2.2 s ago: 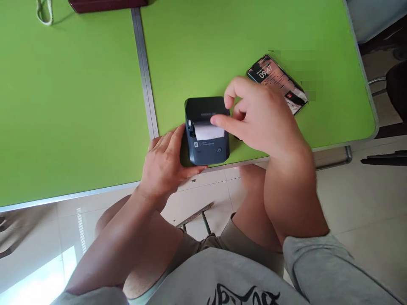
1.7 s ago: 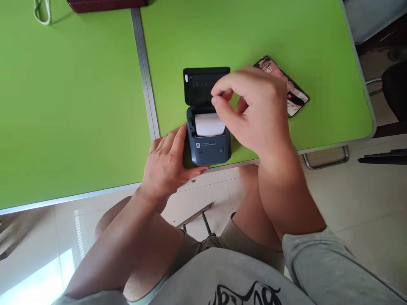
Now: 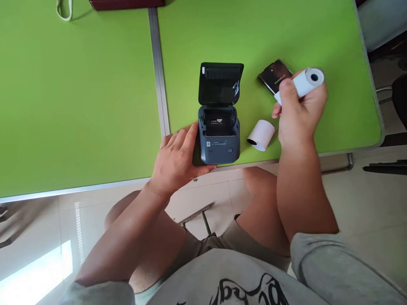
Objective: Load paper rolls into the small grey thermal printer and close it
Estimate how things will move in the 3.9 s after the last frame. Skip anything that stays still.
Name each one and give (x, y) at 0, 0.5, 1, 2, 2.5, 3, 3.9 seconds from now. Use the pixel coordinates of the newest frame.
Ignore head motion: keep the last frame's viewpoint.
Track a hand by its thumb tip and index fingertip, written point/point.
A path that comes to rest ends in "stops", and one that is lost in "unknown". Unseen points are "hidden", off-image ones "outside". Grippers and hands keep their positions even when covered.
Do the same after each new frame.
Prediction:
white paper roll with narrow core: (301, 86) (266, 97) (268, 94) stops
white paper roll with wide black core: (261, 135) (261, 135) (254, 138) (262, 123) (242, 118) (223, 113) (222, 109)
right hand: (280, 80)/(284, 88) (261, 104)/(264, 87) (261, 137)/(242, 131) (264, 115)/(262, 107) unknown

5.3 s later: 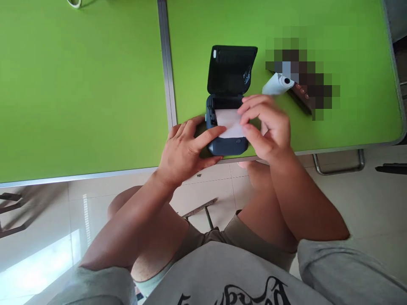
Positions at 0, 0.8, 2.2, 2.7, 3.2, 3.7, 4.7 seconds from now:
small grey thermal printer: (227, 112) (227, 123) stops
white paper roll with wide black core: (230, 122) (231, 134) stops
left hand: (219, 156)/(221, 127) (219, 155)/(220, 130) (226, 160)/(218, 116) (228, 161)/(211, 106) (205, 92)/(172, 105) (200, 113)/(195, 115) (204, 113)/(188, 116)
right hand: (242, 126)/(240, 128) (249, 111)/(257, 79) (229, 121)/(223, 98) (239, 107)/(233, 101) (251, 97)/(261, 117) (249, 103)/(267, 121) (246, 87)/(264, 113)

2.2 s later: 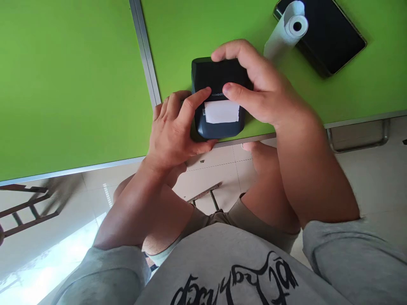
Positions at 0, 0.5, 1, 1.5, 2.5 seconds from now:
left hand: (221, 143)/(209, 91) (222, 144)/(197, 77) (181, 55)/(148, 81) (187, 89)/(185, 93) (193, 89)/(170, 94)
right hand: (218, 94)/(209, 64) (226, 70)/(222, 66) (238, 50)/(260, 85) (234, 58)/(267, 90) (239, 45)/(264, 80)

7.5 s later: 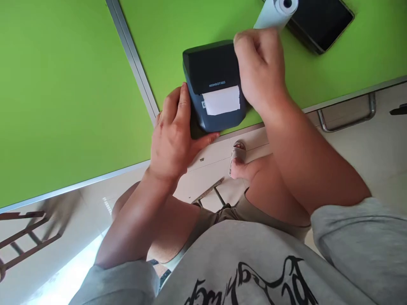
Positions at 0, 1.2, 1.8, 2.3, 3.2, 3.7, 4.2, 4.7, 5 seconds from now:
small grey thermal printer: (214, 86) (214, 83) (213, 82) (212, 80) (214, 81) (214, 82) (215, 81) (214, 78) (214, 77)
white paper roll with narrow core: (277, 12) (277, 12) (277, 12) (277, 12) (277, 12) (277, 12) (273, 24) (278, 32) (281, 30)
white paper roll with wide black core: (221, 101) (221, 101) (213, 84) hidden (249, 41) (249, 44) (252, 46) stops
left hand: (220, 135)/(197, 83) (224, 134)/(191, 83) (223, 134)/(188, 83) stops
right hand: (237, 43)/(256, 62) (222, 26)/(262, 39) (224, 81)/(210, 80) outside (235, 66)/(245, 46) (243, 65)/(251, 50) (253, 54)/(276, 9) (254, 52)/(268, 17) (259, 48)/(272, 13)

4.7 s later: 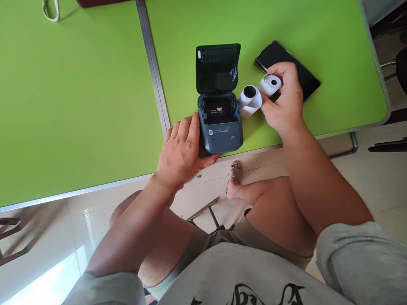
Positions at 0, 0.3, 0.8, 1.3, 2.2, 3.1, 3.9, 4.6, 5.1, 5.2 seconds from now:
small grey thermal printer: (220, 110) (220, 110) (221, 111) (220, 113) (220, 110) (219, 121) stops
white paper roll with narrow core: (270, 85) (273, 83) (285, 65) (217, 109) (223, 121) (225, 131) stops
left hand: (223, 154)/(199, 112) (223, 154)/(198, 112) (222, 154)/(200, 112) (222, 155)/(200, 113) (217, 153)/(217, 127) (221, 154)/(206, 113) stops
right hand: (252, 94)/(263, 75) (257, 92)/(266, 72) (266, 79)/(296, 31) (217, 106)/(220, 109) (227, 103)/(245, 41) (226, 110)/(220, 73) (224, 110)/(226, 95) (226, 107)/(221, 97) (230, 111)/(225, 96) (227, 108)/(224, 94)

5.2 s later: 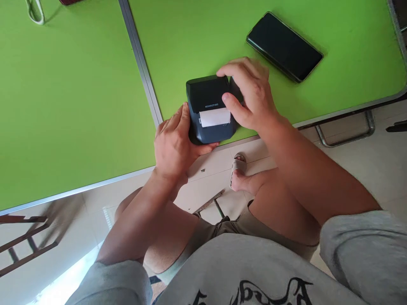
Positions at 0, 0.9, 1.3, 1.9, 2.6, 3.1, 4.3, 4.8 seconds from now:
small grey thermal printer: (211, 109) (211, 104) (212, 99) (212, 99) (211, 100) (211, 99) (211, 98) (212, 102)
white paper roll with narrow core: (214, 118) (214, 118) (214, 118) (209, 103) (292, 47) (268, 56) stops
white paper roll with wide black core: (235, 80) (235, 80) (235, 80) (235, 80) (235, 80) (235, 80) (238, 83) (210, 80)
black smartphone: (285, 46) (285, 46) (285, 46) (285, 46) (285, 46) (277, 43) (280, 45) (280, 45)
right hand: (218, 95)/(213, 80) (223, 74)/(221, 72) (220, 79)/(208, 76) (217, 101)/(205, 88) (266, 45)/(278, 48) (273, 69)/(272, 44) (235, 94)/(231, 70) (218, 88)/(208, 78)

